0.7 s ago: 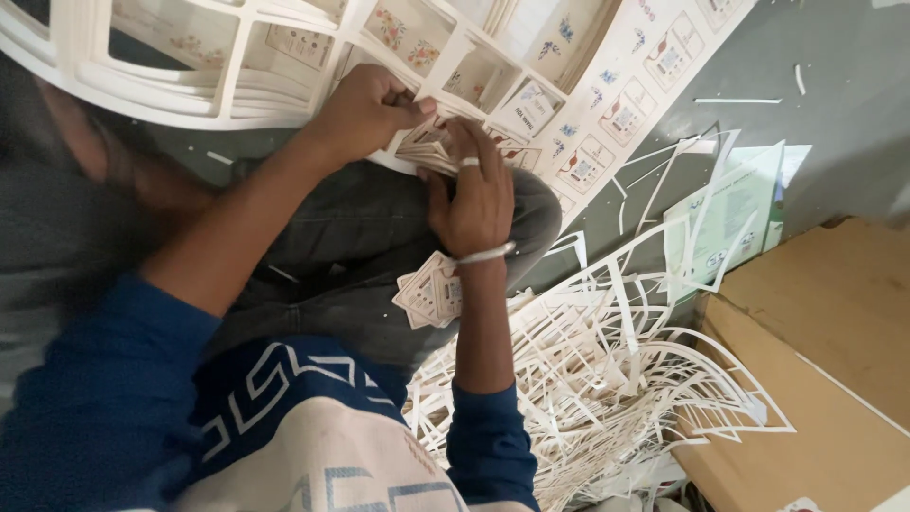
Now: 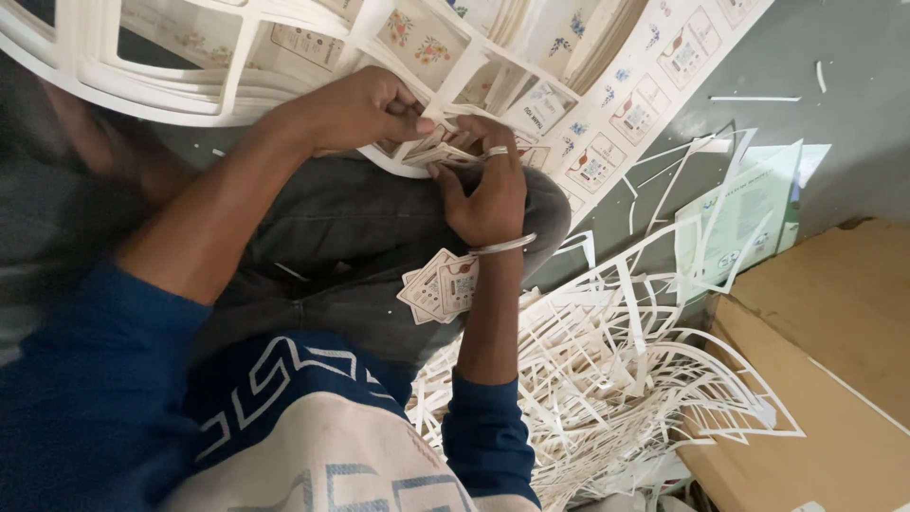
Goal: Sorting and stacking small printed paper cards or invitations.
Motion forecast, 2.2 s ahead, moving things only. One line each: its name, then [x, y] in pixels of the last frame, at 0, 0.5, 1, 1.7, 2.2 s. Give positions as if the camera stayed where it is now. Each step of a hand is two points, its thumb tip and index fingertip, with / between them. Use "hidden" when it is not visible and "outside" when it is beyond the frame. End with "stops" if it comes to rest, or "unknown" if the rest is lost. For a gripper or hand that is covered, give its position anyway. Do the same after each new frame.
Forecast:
stack of die-cut paper sheets: [346, 57] [338, 50] [331, 51] [329, 57] [364, 57]
bunch of small printed cards: [448, 146] [442, 143] [446, 151] [459, 271] [462, 281]
left hand: [430, 132]/[434, 132] [439, 111]/[426, 120] [434, 96]/[432, 103] [424, 129]/[386, 102] [491, 94]/[481, 62]
right hand: [436, 166]/[465, 120] [430, 167]/[459, 130] [437, 159]/[448, 149] [444, 295]/[466, 253] [500, 260]/[512, 245]

